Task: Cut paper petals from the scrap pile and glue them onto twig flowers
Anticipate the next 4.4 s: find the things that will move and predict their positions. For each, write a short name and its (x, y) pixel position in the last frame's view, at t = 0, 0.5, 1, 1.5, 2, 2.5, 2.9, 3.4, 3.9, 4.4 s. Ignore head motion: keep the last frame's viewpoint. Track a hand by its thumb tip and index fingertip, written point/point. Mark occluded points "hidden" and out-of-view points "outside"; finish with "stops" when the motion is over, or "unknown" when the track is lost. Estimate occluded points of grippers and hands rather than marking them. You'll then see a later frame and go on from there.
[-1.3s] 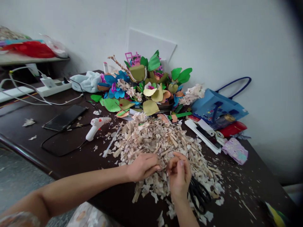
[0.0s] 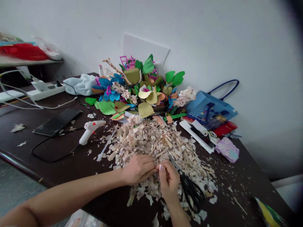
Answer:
black-handled scissors: (185, 180) (185, 180) (185, 180) (185, 180) (187, 179) (201, 183) (214, 144) (206, 153) (198, 159) (237, 155)
left hand: (156, 170)/(151, 173) (158, 173)/(155, 175) (157, 182)/(157, 185) (160, 181)/(160, 179) (160, 183)/(159, 184) (159, 181)/(158, 182) (159, 177)/(158, 179) (159, 168)/(160, 169) (189, 167)/(182, 160) (175, 163)/(178, 161)
right hand: (160, 166)/(156, 169) (158, 166)/(152, 159) (156, 170)/(148, 167) (208, 174)/(206, 174) (194, 194)/(195, 188) (206, 197)/(204, 190) (202, 155)/(197, 153) (203, 164)/(193, 165) (199, 172)/(185, 171) (233, 165)/(211, 161)

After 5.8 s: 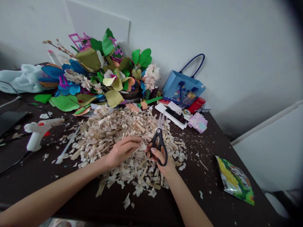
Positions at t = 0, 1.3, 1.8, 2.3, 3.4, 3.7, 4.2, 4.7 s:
black-handled scissors: (159, 134) (155, 139) (155, 139) (157, 138) (155, 139) (154, 139) (152, 144) (143, 153)
small whitish paper petal: (143, 146) (143, 153) (141, 153) (142, 154) (141, 155) (140, 157) (131, 139) (124, 130)
left hand: (137, 147)/(142, 147) (140, 155)/(143, 152) (140, 151)/(141, 150) (139, 150)/(139, 149) (141, 154)/(141, 152) (141, 156)/(140, 155) (131, 138)/(130, 135) (124, 130)/(123, 126)
right hand: (151, 148)/(150, 147) (145, 155)/(146, 152) (144, 156)/(146, 152) (146, 155)/(148, 150) (144, 157)/(146, 152) (144, 156)/(145, 153) (150, 155)/(149, 157) (143, 167)/(145, 168)

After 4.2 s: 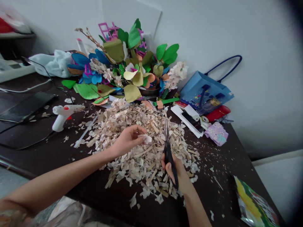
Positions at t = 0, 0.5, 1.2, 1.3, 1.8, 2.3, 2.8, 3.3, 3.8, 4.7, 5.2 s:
black-handled scissors: (168, 148) (155, 155) (154, 154) (154, 155) (153, 154) (154, 154) (154, 154) (156, 154) (154, 153) (156, 153) (154, 153)
small whitish paper petal: (147, 139) (141, 128) (143, 129) (143, 129) (143, 129) (143, 128) (142, 128) (141, 129) (141, 130) stops
left hand: (148, 138)/(146, 134) (142, 128)/(140, 124) (143, 130)/(142, 125) (143, 130)/(141, 125) (143, 130)/(141, 125) (143, 130)/(141, 125) (143, 130)/(141, 126) (143, 129)/(141, 127) (144, 130)/(141, 130) (144, 131)/(142, 126) (144, 132)/(142, 134)
right hand: (166, 161)/(162, 161) (154, 170)/(156, 171) (154, 167)/(156, 172) (154, 167)/(155, 172) (154, 166)/(157, 173) (153, 167)/(157, 174) (153, 167)/(159, 172) (155, 166)/(159, 171) (153, 166)/(157, 172) (153, 164)/(156, 168) (152, 166)/(154, 170)

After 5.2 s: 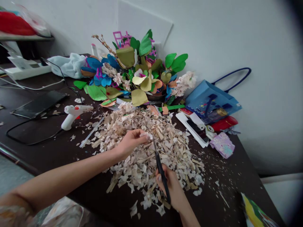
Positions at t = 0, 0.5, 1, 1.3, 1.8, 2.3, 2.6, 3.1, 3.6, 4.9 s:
black-handled scissors: (158, 160) (158, 160) (157, 160) (157, 159) (157, 160) (157, 160) (157, 160) (157, 160) (160, 159) (178, 156)
small whitish paper petal: (150, 137) (150, 136) (149, 136) (149, 136) (149, 135) (148, 134) (148, 134) (147, 134) (147, 135) (158, 165)
left hand: (151, 137)/(148, 139) (151, 137)/(147, 139) (151, 136)/(147, 139) (151, 136)/(147, 138) (151, 136)/(147, 138) (151, 136)/(147, 138) (150, 135)/(147, 137) (149, 136)/(146, 137) (149, 135)/(146, 137) (156, 162)/(161, 168)
right hand: (156, 173)/(157, 178) (155, 172)/(158, 178) (154, 173)/(157, 179) (154, 172)/(157, 179) (154, 173)/(158, 180) (154, 174)/(157, 179) (154, 173)/(157, 179) (154, 175)/(157, 180) (158, 171)/(157, 175) (163, 171)/(163, 169)

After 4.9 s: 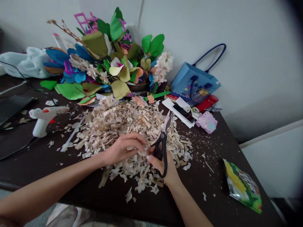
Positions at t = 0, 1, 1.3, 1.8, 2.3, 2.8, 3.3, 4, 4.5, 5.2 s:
black-handled scissors: (162, 139) (163, 138) (161, 138) (164, 139) (164, 139) (162, 138) (162, 139) (159, 139) (149, 147) (145, 149)
small whitish paper petal: (144, 152) (146, 156) (145, 153) (145, 151) (145, 151) (144, 152) (144, 151) (142, 147) (136, 133) (131, 127)
left hand: (140, 150)/(146, 153) (145, 155)/(147, 155) (147, 153)/(144, 155) (146, 152)/(141, 153) (146, 151)/(144, 151) (146, 152)/(144, 151) (146, 152)/(144, 151) (144, 147)/(141, 147) (137, 132)/(133, 133) (132, 125)/(129, 127)
right hand: (148, 156)/(150, 154) (152, 156)/(152, 151) (150, 155)/(150, 154) (149, 154)/(152, 151) (149, 154)/(152, 151) (148, 155)/(151, 152) (147, 155)/(150, 152) (146, 154)/(148, 154) (146, 159)/(147, 162) (143, 161)/(146, 166)

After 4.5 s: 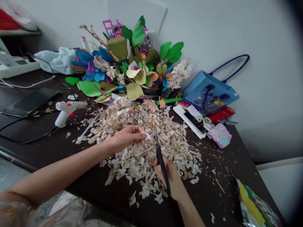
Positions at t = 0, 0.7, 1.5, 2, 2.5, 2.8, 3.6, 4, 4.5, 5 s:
small whitish paper petal: (147, 136) (143, 130) (143, 130) (144, 131) (144, 130) (144, 130) (144, 130) (143, 128) stops
left hand: (149, 135)/(145, 136) (145, 128)/(141, 130) stops
right hand: (155, 165)/(155, 168) (152, 166)/(154, 171) (151, 166)/(155, 172) (152, 167)/(155, 172) (151, 166)/(155, 171) (151, 166)/(155, 171) (151, 166)/(156, 172) (154, 165)/(156, 170) (156, 168)/(158, 174) (157, 169)/(162, 175)

